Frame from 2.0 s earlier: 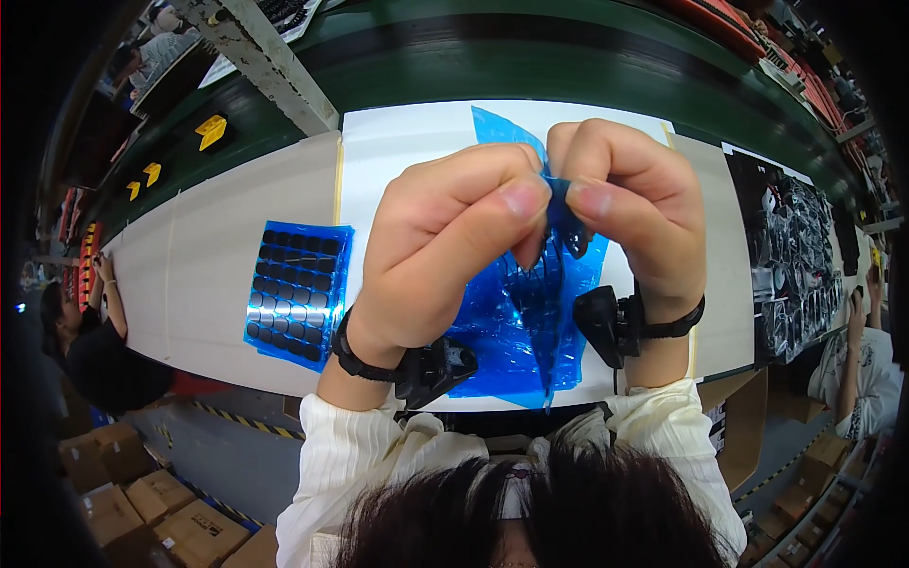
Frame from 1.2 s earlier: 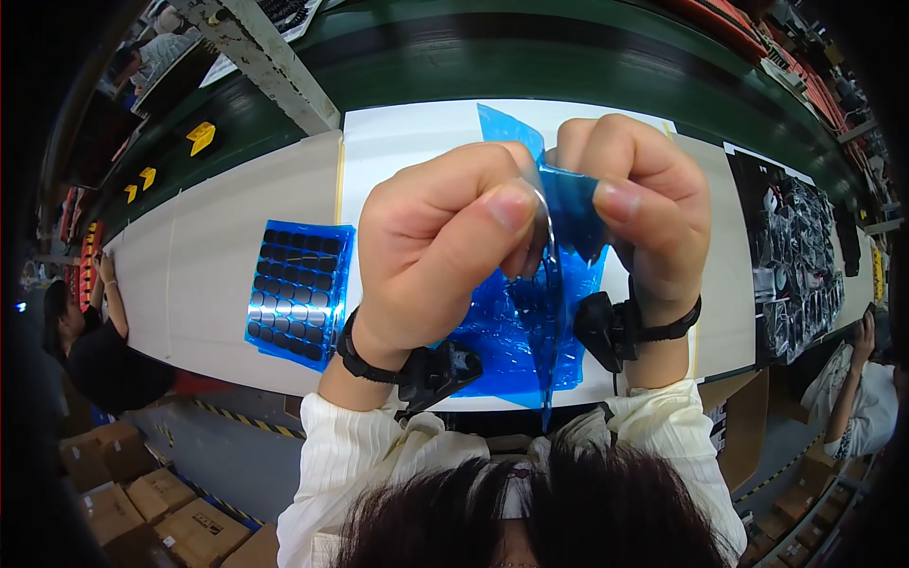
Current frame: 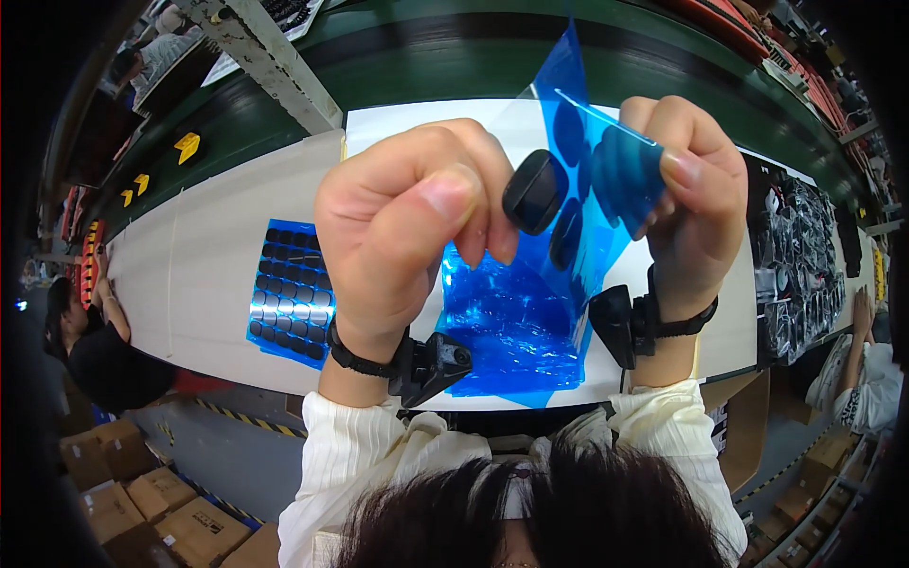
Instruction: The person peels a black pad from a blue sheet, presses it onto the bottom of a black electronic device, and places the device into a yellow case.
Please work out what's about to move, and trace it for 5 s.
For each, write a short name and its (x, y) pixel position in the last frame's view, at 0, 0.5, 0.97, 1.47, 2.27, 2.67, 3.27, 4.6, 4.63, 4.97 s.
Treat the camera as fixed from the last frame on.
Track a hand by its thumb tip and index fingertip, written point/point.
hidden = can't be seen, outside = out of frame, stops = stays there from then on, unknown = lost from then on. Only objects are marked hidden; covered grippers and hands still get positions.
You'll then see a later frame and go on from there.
blue sheet of black pads: (582, 199) (594, 185) (601, 183) (609, 191) (536, 191) (540, 203) (511, 260) (464, 276) stops
left hand: (450, 184)/(467, 239) (447, 182)/(463, 232) (454, 175)/(469, 221) (460, 170)/(474, 219) (409, 120)/(436, 179) (412, 127)/(437, 199) (451, 153)/(468, 228) (453, 101)/(443, 149) (454, 103)/(445, 148) (460, 102)/(456, 149)
right hand: (681, 161)/(662, 189) (701, 155)/(677, 180) (705, 150)/(698, 199) (719, 166)/(704, 208) (812, 216)/(773, 243) (653, 157)/(625, 184) (514, 228)/(555, 240) (537, 214)/(566, 236) stops

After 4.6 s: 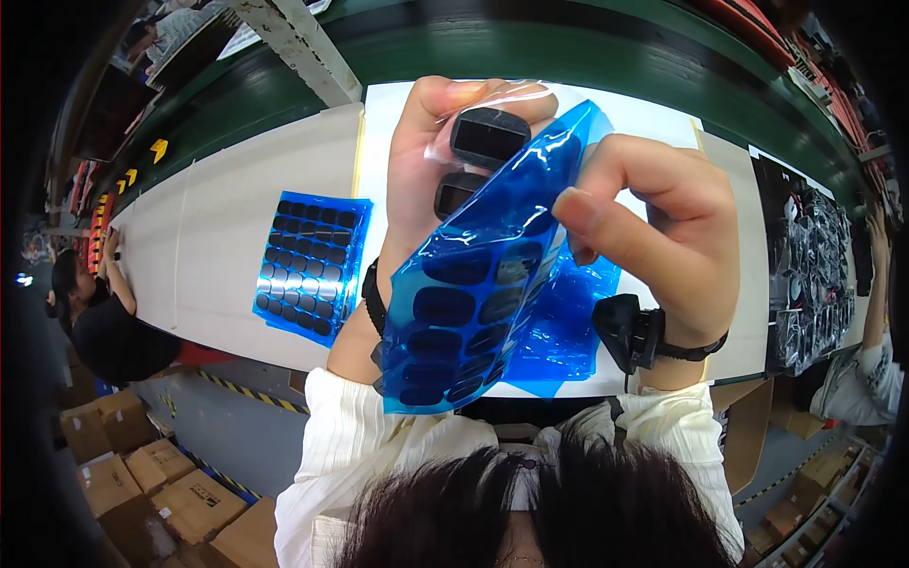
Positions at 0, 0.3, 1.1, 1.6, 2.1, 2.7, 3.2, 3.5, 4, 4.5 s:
blue sheet of black pads: (480, 270) (479, 271) (478, 265) (480, 265) (481, 273) (486, 271) (546, 221) (549, 231) (614, 196) (499, 123)
left hand: (478, 80)/(467, 128) (485, 79)/(478, 129) (465, 75)/(457, 129) (474, 82)/(467, 137) (469, 83)/(447, 140) (463, 84)/(433, 155) (497, 107)/(488, 186) (555, 153)/(551, 184) (532, 109)/(513, 62) (430, 69)/(425, 41)
right hand: (566, 208)/(593, 233) (565, 212)/(587, 234) (561, 218)/(585, 238) (561, 226)/(585, 241) (559, 229)/(584, 243) (566, 215)/(572, 137) (597, 146)/(585, 124) (594, 140)/(582, 166) (738, 141)/(719, 174) (815, 109)/(800, 132)

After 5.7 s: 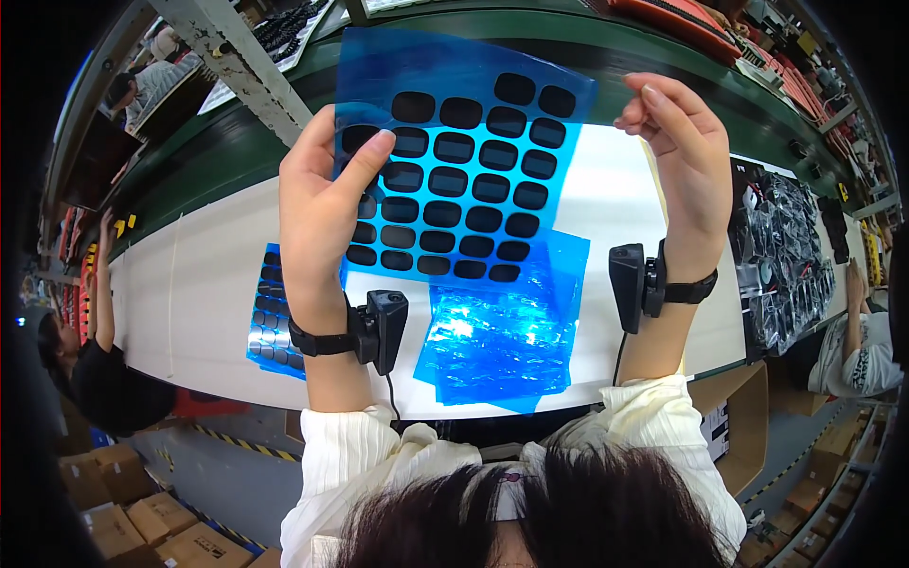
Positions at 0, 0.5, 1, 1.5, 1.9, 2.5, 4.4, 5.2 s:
blue sheet of black pads: (452, 173) (463, 177) (464, 173) (464, 172) (472, 173) (490, 197) (511, 319) (511, 314)
left hand: (390, 135)/(384, 113) (400, 135)/(393, 111) (405, 136)/(398, 109) (404, 132)/(396, 113) (416, 138)/(411, 124) (427, 156)/(428, 147) (492, 238)/(480, 251) (489, 235)/(477, 248)
right hand: (656, 95)/(626, 79) (615, 89)/(596, 80) (632, 83)/(599, 85) (625, 75)/(586, 87) (612, 89)/(594, 84) (602, 115)/(583, 111) (559, 194)/(553, 214) (557, 167)/(546, 180)

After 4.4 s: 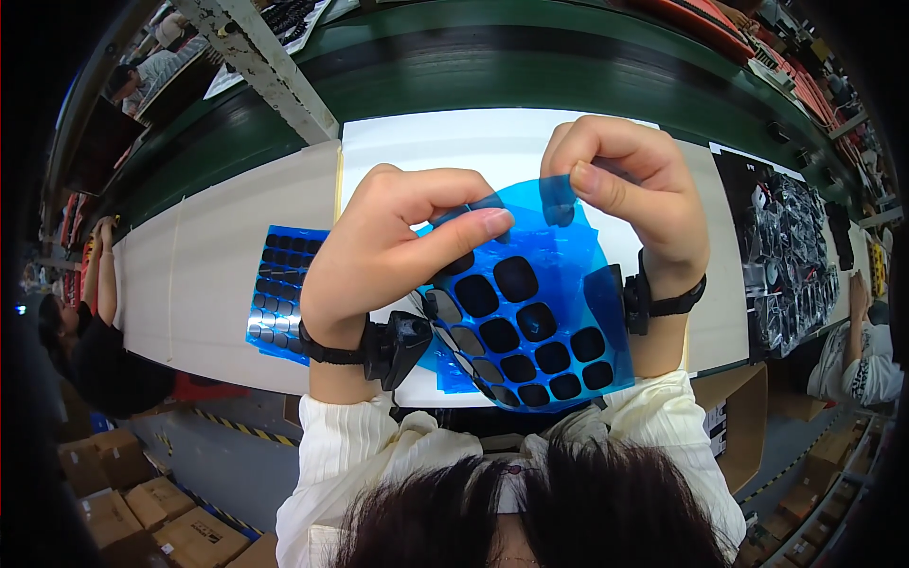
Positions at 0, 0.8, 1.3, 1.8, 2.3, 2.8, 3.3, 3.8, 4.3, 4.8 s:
blue sheet of black pads: (523, 305) (523, 300) (523, 299) (523, 300) (524, 298) (520, 278) (512, 206) (509, 193) (500, 170) (506, 161)
left hand: (505, 220)/(491, 234) (502, 217)/(489, 231) (504, 216)/(486, 230) (501, 217)/(484, 230) (504, 217)/(486, 230) (491, 190)/(478, 211) (458, 128)/(463, 150) (462, 127)/(476, 136) (432, 112)/(447, 118) (425, 102)/(444, 107)
right hand: (578, 176)/(569, 198) (577, 149)/(563, 163) (576, 153)/(568, 168) (574, 154)/(567, 168) (576, 156)/(570, 175) (560, 176)/(561, 178) (598, 172)/(606, 176) (587, 137)/(592, 142) (622, 123)/(608, 85) (609, 129)/(606, 55)

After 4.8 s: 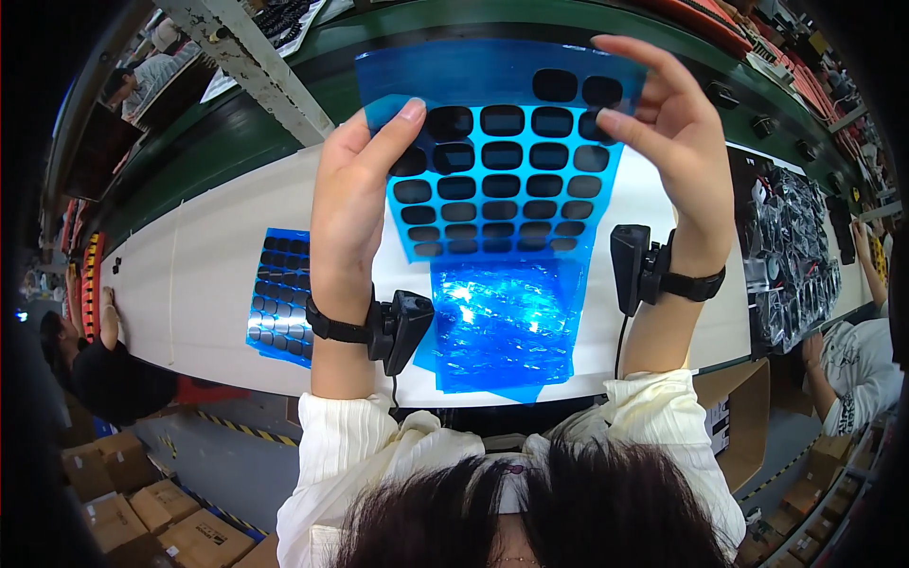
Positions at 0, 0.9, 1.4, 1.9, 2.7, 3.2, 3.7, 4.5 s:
blue sheet of black pads: (500, 159) (487, 149) (476, 176) (472, 194) (474, 212) (482, 213) (496, 162) (475, 151)
black oval pad: hidden hidden (471, 110) (483, 127) (491, 148) (512, 163) (542, 107) hidden
black oval pad: hidden hidden hidden hidden hidden (512, 122) (487, 97) (469, 85)
left hand: (417, 102)/(438, 106) (424, 91)/(458, 93) (424, 107)/(466, 120) (440, 112)/(472, 103) (459, 138)/(489, 114) (472, 148)/(495, 135) (458, 128)/(470, 112) (435, 107)/(450, 88)
right hand: (604, 125)/(599, 50) (515, 136)/(520, 49) (491, 172)/(467, 122) (493, 161)/(470, 104) (497, 186)/(476, 126) (525, 176)/(518, 144) (552, 109)/(554, 79) (528, 135)/(526, 69)

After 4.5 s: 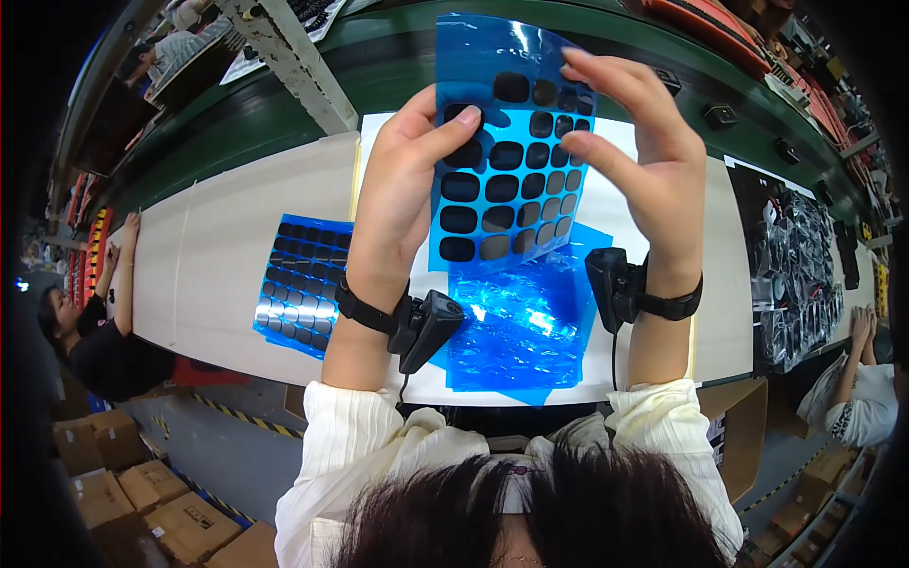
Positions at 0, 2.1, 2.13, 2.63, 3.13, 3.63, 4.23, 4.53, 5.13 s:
blue sheet of black pads: (514, 153) (519, 194) (519, 194) (517, 199) (516, 216) (526, 257) (539, 250) stops
black oval pad: hidden (625, 6) (623, 8) (611, 13) (628, 17) (747, 31) (703, 32) (715, 42) hidden
black oval pad: (511, 88) (542, 12) (540, 14) (524, 20) (515, 46) (684, 41) (657, 44) (667, 54) (652, 36)
black oval pad: hidden (542, 130) (542, 131) (520, 141) (522, 154) (654, 127) (636, 110) (648, 110) (623, 131)
black device with yellow stripe: (666, 81) (666, 81) (666, 81) (666, 81) (666, 81) (666, 81) (666, 81) (613, 27) (568, 136)
left hand: (477, 106)/(491, 89) (499, 123)/(515, 103) (498, 122)/(514, 105) (480, 113)/(507, 114) (500, 133)/(526, 132) (502, 188)/(504, 134) (515, 63)/(500, 36) (521, 74)/(505, 44) (601, 165)/(598, 75)
right hand: (568, 142)/(574, 79) (535, 116)/(632, 5) (530, 113)/(622, 3) (524, 141)/(694, 78) (526, 154)/(620, 16) (672, 119)/(751, 38) (651, 108)/(705, 41) (662, 108)/(714, 55) (663, 131)/(726, 61)

